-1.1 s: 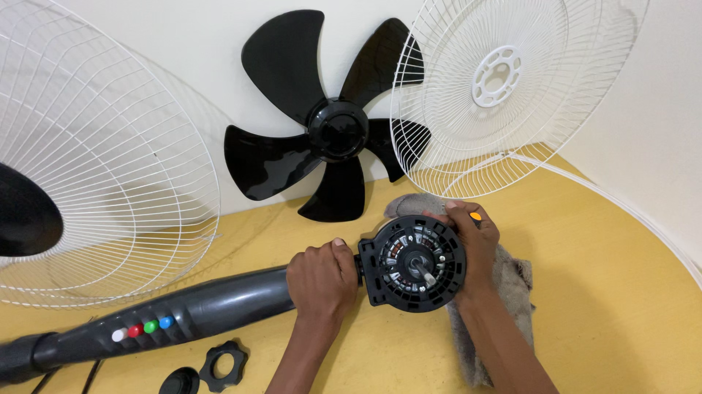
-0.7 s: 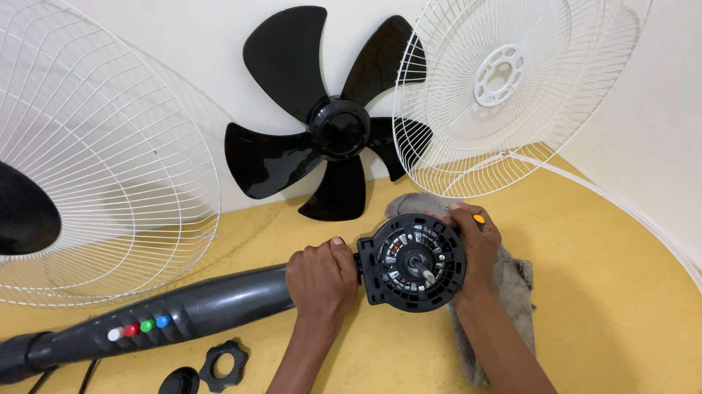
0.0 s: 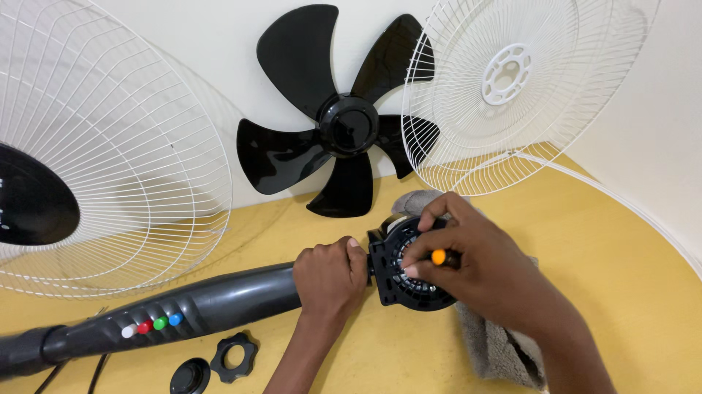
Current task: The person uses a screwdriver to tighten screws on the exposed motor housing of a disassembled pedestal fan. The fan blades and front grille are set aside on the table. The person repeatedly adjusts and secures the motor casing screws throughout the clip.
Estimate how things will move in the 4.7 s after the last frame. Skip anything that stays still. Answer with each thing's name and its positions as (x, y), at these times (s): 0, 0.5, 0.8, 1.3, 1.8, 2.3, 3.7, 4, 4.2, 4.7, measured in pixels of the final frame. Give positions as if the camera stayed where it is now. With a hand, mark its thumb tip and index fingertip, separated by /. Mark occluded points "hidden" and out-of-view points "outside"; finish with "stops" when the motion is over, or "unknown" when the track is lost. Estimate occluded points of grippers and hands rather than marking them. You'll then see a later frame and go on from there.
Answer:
orange and black screwdriver: (444, 258) (412, 276) (413, 268) (471, 228) (479, 231) (473, 220) (400, 207) (402, 208) (402, 209) (406, 205)
left hand: (354, 241)/(351, 260) (354, 238)/(349, 263) (355, 237)/(349, 262) (353, 238)/(347, 263) (352, 231)/(348, 249) (412, 308)/(351, 220) (396, 296)/(362, 220) stops
right hand: (415, 276)/(412, 264) (401, 287)/(392, 277) (402, 282)/(399, 270) (423, 223)/(433, 234) (441, 222)/(461, 253) (436, 202)/(439, 223) (382, 219)/(382, 185) (390, 215)/(389, 182) (389, 216)/(388, 183) (388, 211)/(400, 179)

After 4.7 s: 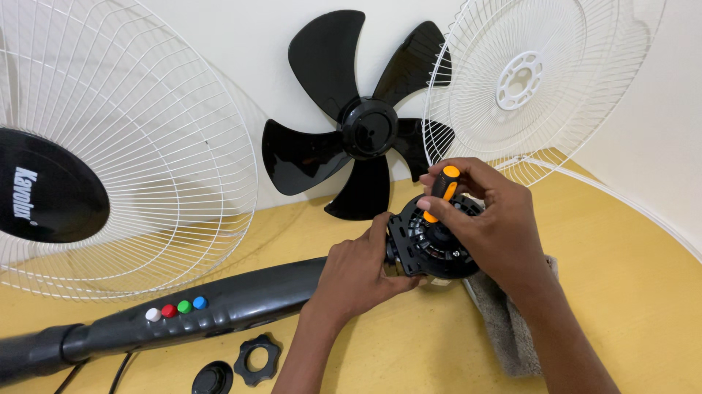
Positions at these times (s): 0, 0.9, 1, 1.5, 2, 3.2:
orange and black screwdriver: (441, 196) (421, 195) (419, 191) (442, 195) (431, 196) (430, 192)
right hand: (423, 202)/(434, 172) (418, 197)/(420, 160) (415, 198)/(417, 156) (424, 195)/(449, 163) (422, 198)/(429, 161) (420, 200)/(420, 152)

